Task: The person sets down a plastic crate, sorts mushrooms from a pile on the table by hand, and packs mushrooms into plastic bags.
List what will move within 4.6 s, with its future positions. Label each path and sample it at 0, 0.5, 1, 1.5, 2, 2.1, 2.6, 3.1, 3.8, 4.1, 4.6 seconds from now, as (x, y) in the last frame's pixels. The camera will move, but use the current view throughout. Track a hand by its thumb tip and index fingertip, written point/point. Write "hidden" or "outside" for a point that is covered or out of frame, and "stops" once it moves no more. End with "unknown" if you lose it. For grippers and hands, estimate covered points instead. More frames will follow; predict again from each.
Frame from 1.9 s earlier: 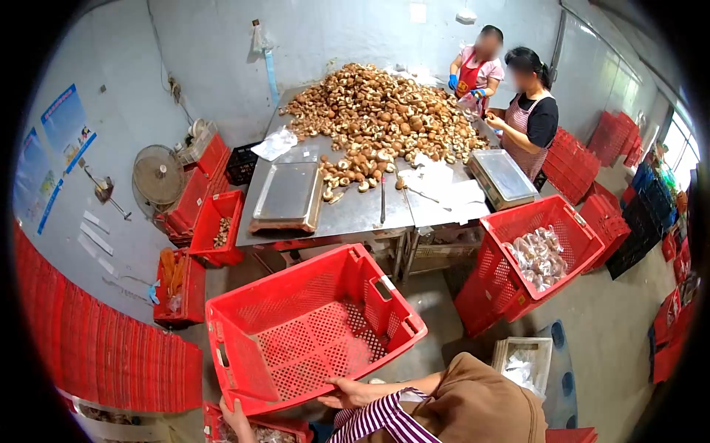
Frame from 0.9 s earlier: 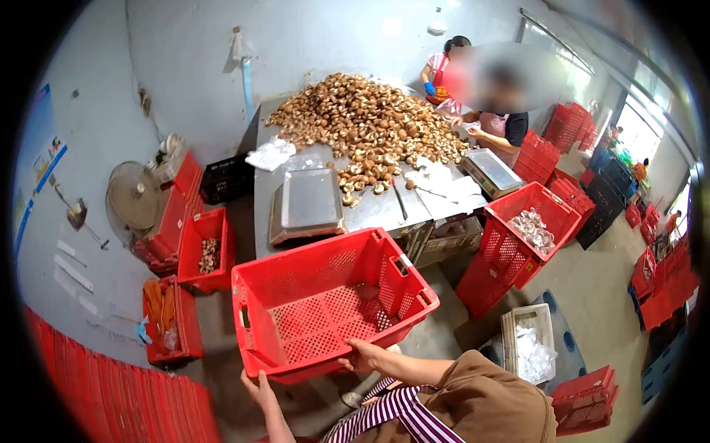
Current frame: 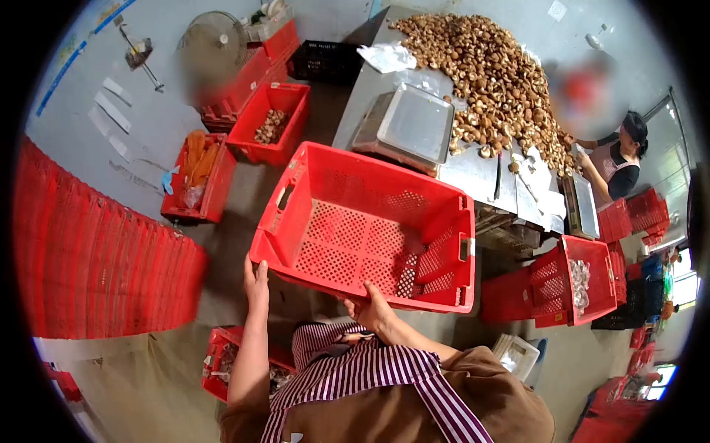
empty red plastic crate: (366, 230) (370, 229) (375, 231) (373, 245) (378, 252) (377, 250) (384, 254) (454, 206) stops
left hand: (262, 262)/(249, 252) (257, 282)/(249, 258) (209, 312)/(212, 311) (208, 237)/(212, 239) (237, 176)/(240, 182) (243, 161)/(246, 167) (298, 84)/(302, 86) (365, 51)/(369, 53) (431, 23)/(432, 23) (452, 17)/(451, 16) (466, 32)/(464, 34)
right hand: (367, 280)/(352, 288) (382, 284)/(361, 292) (388, 284)/(367, 289) (384, 287)/(375, 290) (387, 292)/(384, 298) (388, 288)/(385, 296) (392, 284)/(396, 300) (446, 130)/(458, 133) (462, 32)/(468, 30) (475, 27)/(482, 25) (473, 26)/(481, 29)

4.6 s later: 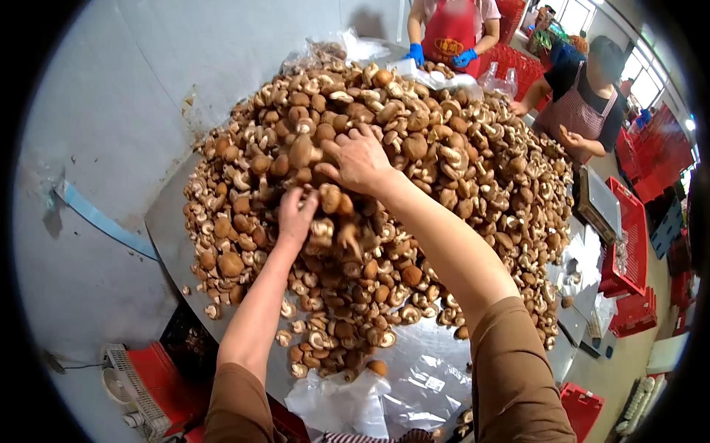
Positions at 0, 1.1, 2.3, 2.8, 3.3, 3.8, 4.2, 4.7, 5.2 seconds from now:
left hand: (319, 196)/(307, 187) (345, 202)/(327, 179) (423, 360)/(424, 330) unknown
right hand: (322, 168)/(332, 145) (355, 188)/(352, 160) (469, 339)/(468, 323) (529, 408)/(530, 399) (540, 435)/(541, 428) (505, 414)/(509, 405) (471, 429)/(472, 423) (407, 387)/(407, 371) (452, 400)/(453, 387)

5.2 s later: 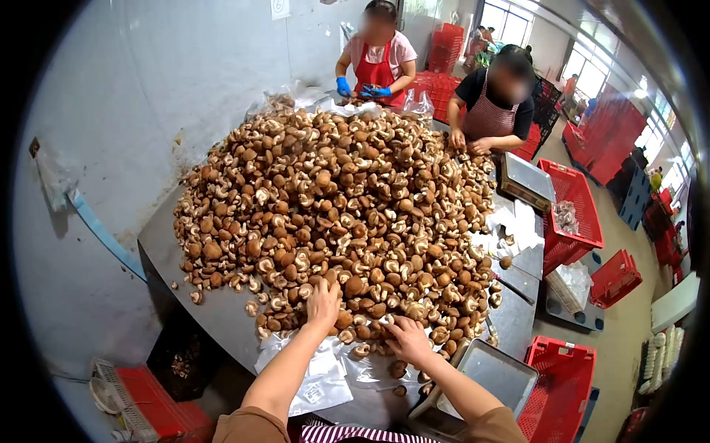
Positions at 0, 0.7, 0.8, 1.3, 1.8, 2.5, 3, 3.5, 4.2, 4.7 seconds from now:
handful of brown mushrooms: hidden hidden hidden hidden (333, 303) (358, 320) (358, 319) (365, 325) (347, 345) (341, 322)
left hand: (340, 302)/(337, 287) (313, 267)/(316, 274) (335, 255)/(333, 254) (349, 247)/(345, 243) (331, 282)/(340, 291) (362, 295)/(370, 303) (356, 301)/(374, 316) (365, 314)/(384, 315) (348, 318)/(360, 324) (339, 290)/(350, 296)
right hand: (392, 338)/(389, 324) (341, 298)/(338, 279) (356, 305)/(353, 287) (408, 271)/(408, 265) (398, 266)/(403, 255) (384, 300)/(379, 294) (415, 247)/(424, 232) (426, 276)/(420, 253) (349, 315)/(354, 295) (333, 296)/(336, 272)

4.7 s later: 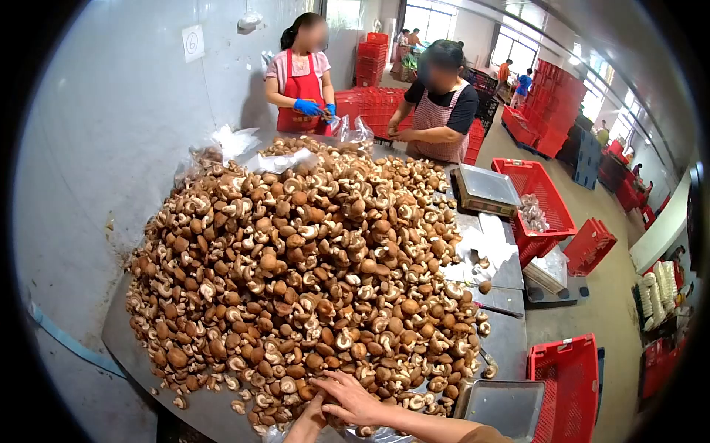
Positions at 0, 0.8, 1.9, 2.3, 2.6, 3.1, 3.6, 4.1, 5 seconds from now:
handful of brown mushrooms: (336, 412) (338, 400) (340, 402) (334, 406) (328, 405) (306, 410) outside hidden hidden
small handful of brown mushrooms: hidden hidden hidden (305, 295) (267, 276) (291, 327) outside outside hidden
left hand: (323, 384)/(336, 381) (316, 383)/(338, 387) (324, 389)/(347, 394) (319, 387)/(345, 392) (311, 391)/(341, 393) (280, 396)/(313, 393) outside unknown
right hand: (322, 406)/(315, 378) (372, 265)/(370, 257) (279, 268)/(259, 251) (301, 294)/(305, 286) (273, 286)/(269, 264) (285, 311)/(282, 310) outside outside (306, 405)/(296, 388)

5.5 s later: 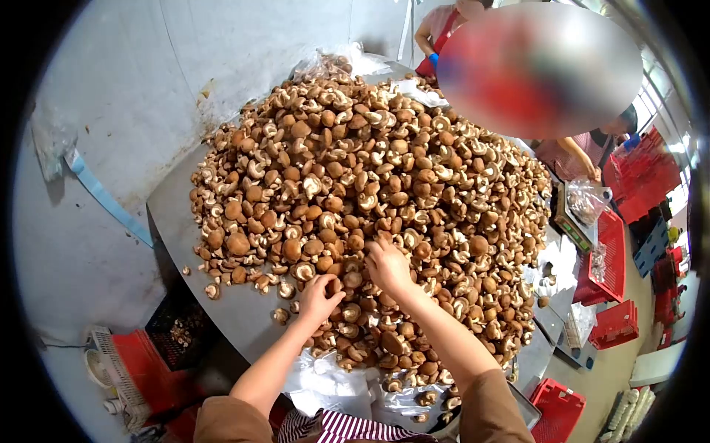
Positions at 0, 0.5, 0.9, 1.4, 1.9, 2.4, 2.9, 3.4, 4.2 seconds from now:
handful of brown mushrooms: hidden (332, 305) (354, 341) (349, 337) (348, 338) (357, 332) (325, 291) (329, 289) (331, 331)
left hand: (341, 294)/(332, 278) (326, 304)/(335, 293) (355, 310)/(371, 315) (353, 323)/(359, 323) (354, 326)/(357, 319) (363, 314)/(365, 301) (336, 292)/(319, 275) (331, 295)/(327, 279) (332, 334)/(329, 312)
right hand: (371, 260)/(370, 247) (390, 274)/(390, 261) (379, 306)/(375, 292) (373, 303)/(363, 284) (382, 274)/(381, 255) (397, 277)/(392, 274) (404, 243)/(399, 227) (403, 274)/(400, 266) (389, 304)/(395, 289)

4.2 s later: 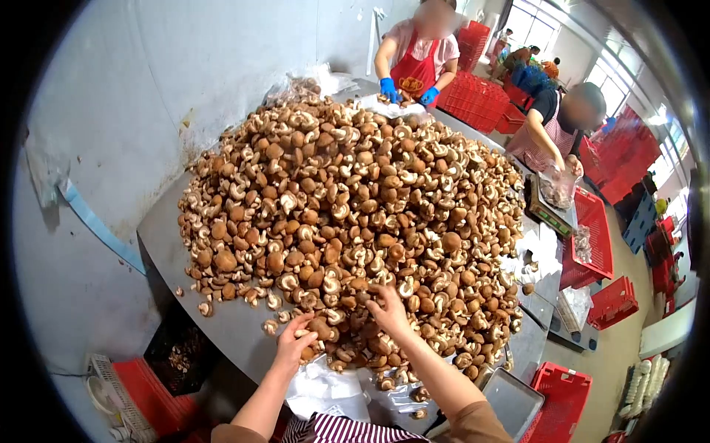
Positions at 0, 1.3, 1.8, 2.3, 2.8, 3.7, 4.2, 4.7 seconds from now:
handful of brown mushrooms: (316, 331) (345, 271) (337, 292) (357, 317) (357, 327) (331, 323) (336, 328) (335, 313)
left hand: (317, 334)/(312, 315) (346, 277)/(353, 256) (345, 291)/(347, 283) (363, 308)/(368, 307) (363, 316)/(368, 315) (322, 309)/(334, 305) (325, 313)/(340, 314) (312, 287)/(339, 292)
right hand: (367, 302)/(372, 288) (413, 279)/(416, 266) (402, 243)/(405, 220) (383, 225)/(380, 214) (385, 237)/(391, 225) (347, 215)/(348, 193) (336, 219)/(333, 204) (336, 283)/(329, 268)

